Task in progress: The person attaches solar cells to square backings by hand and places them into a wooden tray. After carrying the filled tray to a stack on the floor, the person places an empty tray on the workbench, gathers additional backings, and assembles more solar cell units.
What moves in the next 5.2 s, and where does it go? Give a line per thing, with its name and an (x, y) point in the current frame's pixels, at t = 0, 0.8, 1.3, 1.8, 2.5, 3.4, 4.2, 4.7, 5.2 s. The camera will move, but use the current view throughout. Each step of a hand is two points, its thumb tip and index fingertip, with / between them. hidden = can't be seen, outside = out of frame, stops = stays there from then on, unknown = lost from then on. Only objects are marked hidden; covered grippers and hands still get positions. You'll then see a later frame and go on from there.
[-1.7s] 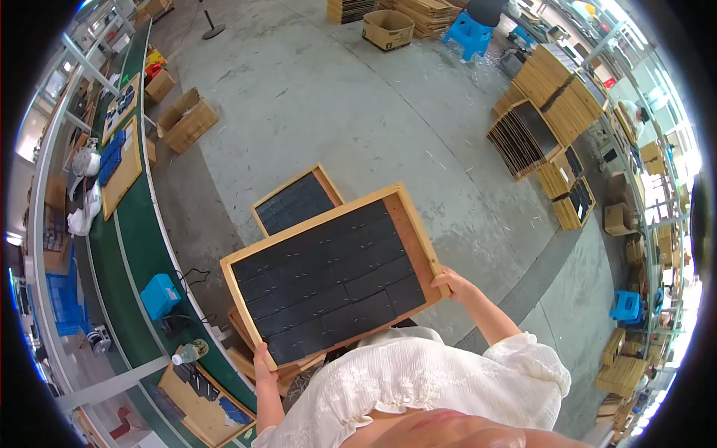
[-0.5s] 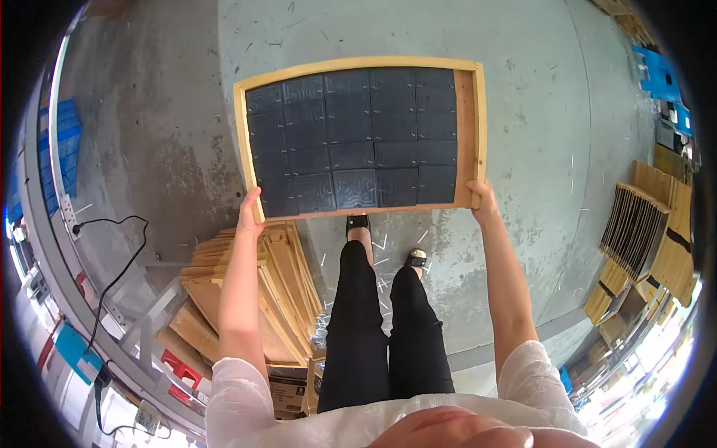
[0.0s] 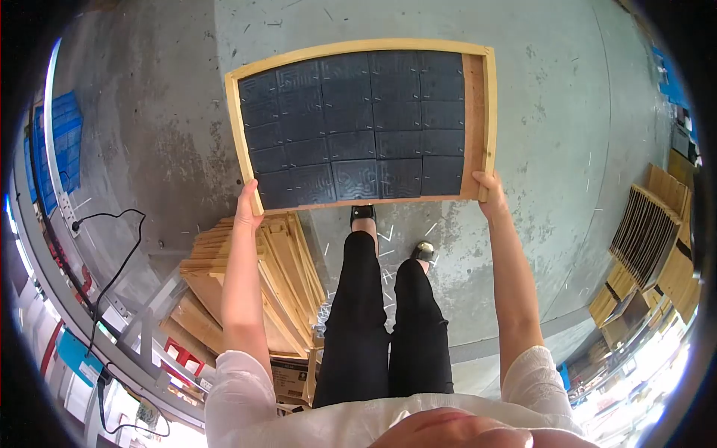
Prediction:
wooden tray filled with black panels: (362, 123) (326, 143) stops
left hand: (253, 179)/(259, 176) (247, 206)/(259, 197) (359, 433)/(363, 427) outside outside outside outside outside outside
right hand: (475, 171)/(471, 159) (496, 200)/(488, 198) (528, 391)/(526, 383) (479, 443)/(480, 425) outside outside outside outside outside

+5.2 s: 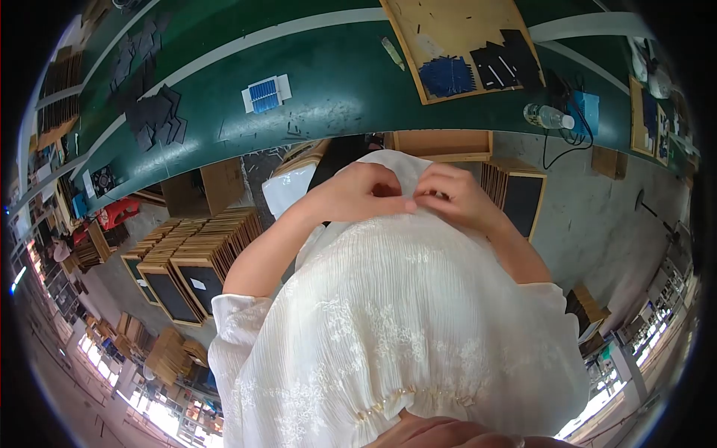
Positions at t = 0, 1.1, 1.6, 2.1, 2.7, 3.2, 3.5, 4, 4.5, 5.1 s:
tan stool with white seat: (291, 185) (291, 185) (291, 185) (291, 185) (291, 185) (291, 185) (291, 185) (291, 185) (303, 189) (310, 193)
left hand: (402, 207)/(397, 199) (384, 191)/(391, 194) (382, 175)/(392, 176) (320, 167)/(332, 165) (136, 239)/(95, 201) unknown
right hand: (421, 201)/(420, 196) (404, 202)/(405, 196) (596, 437)/(605, 426) outside outside outside unknown

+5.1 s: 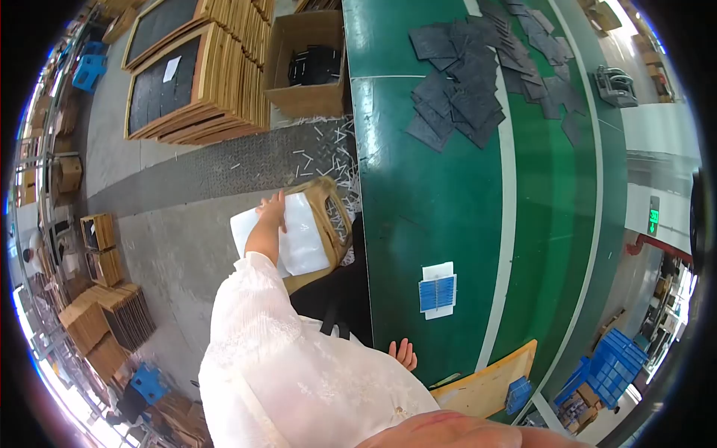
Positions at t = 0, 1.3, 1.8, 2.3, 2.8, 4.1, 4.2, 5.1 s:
empty wooden tray: (371, 424) (371, 424) (371, 424) (360, 355) (352, 349) (471, 390) (501, 357) (504, 260)
left hand: (284, 232)/(282, 191) (317, 223)/(326, 207) (314, 199)/(325, 200) (364, 286)/(369, 292) (377, 291)/(390, 289) (382, 300)/(385, 296) (381, 301)/(386, 296) (464, 219)/(486, 216)
right hand: (383, 349)/(394, 340) (387, 350)/(395, 338) (374, 359)/(399, 354) (336, 327)/(333, 330) (338, 320)/(338, 314) outside outside (533, 339)/(529, 342)

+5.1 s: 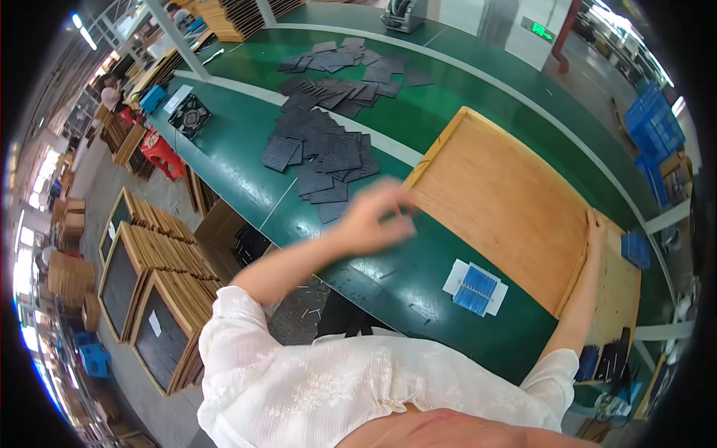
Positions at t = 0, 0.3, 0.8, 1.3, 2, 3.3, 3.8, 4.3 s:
pile of black square backings: (323, 157) (328, 163) (334, 181) stops
small stack of black square backings: (333, 94) (333, 94) (330, 97) (351, 95) (350, 95) (345, 163) stops
small yellowish pointed tool: hidden hidden (578, 287) (573, 297) (574, 327) hidden (566, 321) (567, 322)
left hand: (407, 227)/(415, 205) (315, 121)/(296, 103) (310, 93)/(285, 80) (365, 118)/(359, 79) (329, 96)/(352, 82) (405, 265)/(421, 248) (400, 334)/(414, 325) (371, 240)/(367, 193)
right hand: (588, 211)/(591, 217) (582, 214)/(593, 211) (569, 287)/(582, 280) (565, 289)/(575, 277) (572, 334)/(582, 323) (570, 317)/(580, 309) (564, 328)/(575, 317) (566, 327)/(572, 319)

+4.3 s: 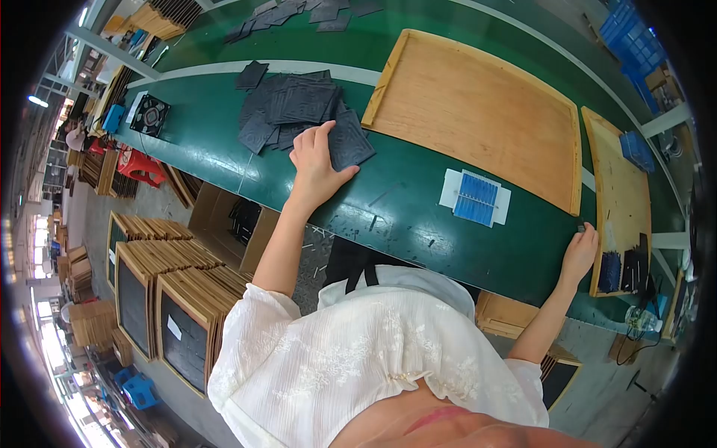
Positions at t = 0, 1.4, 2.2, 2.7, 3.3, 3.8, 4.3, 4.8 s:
black square backing with adhesive strips: hidden (461, 220) (467, 211) (474, 218) (459, 182) (444, 166) (458, 146) (451, 148)
small yellowish pointed tool: (581, 228) (473, 187) hidden hidden (472, 266) (510, 281) (509, 227) (495, 222)
left hand: (350, 169)/(332, 121) (449, 181)/(483, 210) (452, 170)/(491, 204) (461, 176)/(494, 213) (438, 145)/(479, 174) (418, 131)/(469, 154) (431, 120)/(461, 110) (451, 183)/(449, 115)
right hand: (583, 232)/(588, 223) (478, 201)/(488, 189) (488, 199)/(496, 184) (485, 193)/(498, 184) (462, 285)/(471, 258) (484, 280)/(501, 271) (484, 223)/(495, 196) (475, 223)/(486, 183)

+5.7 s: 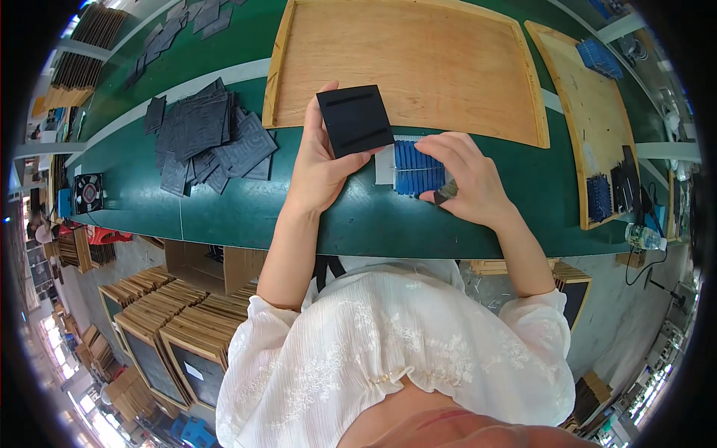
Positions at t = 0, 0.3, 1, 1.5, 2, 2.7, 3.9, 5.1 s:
black square backing with adhesive strips: (354, 121) (370, 126) (409, 146) (412, 147) stops
blue striped solar cell string: (419, 168) (426, 164) (408, 147) (412, 145) (422, 147) stops
small yellowish pointed tool: (446, 193) (476, 193) (459, 176) (458, 177) (463, 178) (460, 176) (463, 152) (470, 144)
left hand: (370, 156)/(335, 85) (386, 164)/(355, 90) (416, 188)/(393, 105) (415, 188)/(392, 106) (419, 195)/(399, 109) (420, 193)/(394, 105) (398, 156)/(395, 109) (400, 161)/(397, 111)
right hand: (428, 194)/(422, 147) (437, 199)/(445, 134) (420, 186)/(431, 118) (418, 184)/(427, 118) (419, 191)/(431, 118) (422, 181)/(428, 116) (426, 149)/(442, 101) (432, 151)/(446, 107)

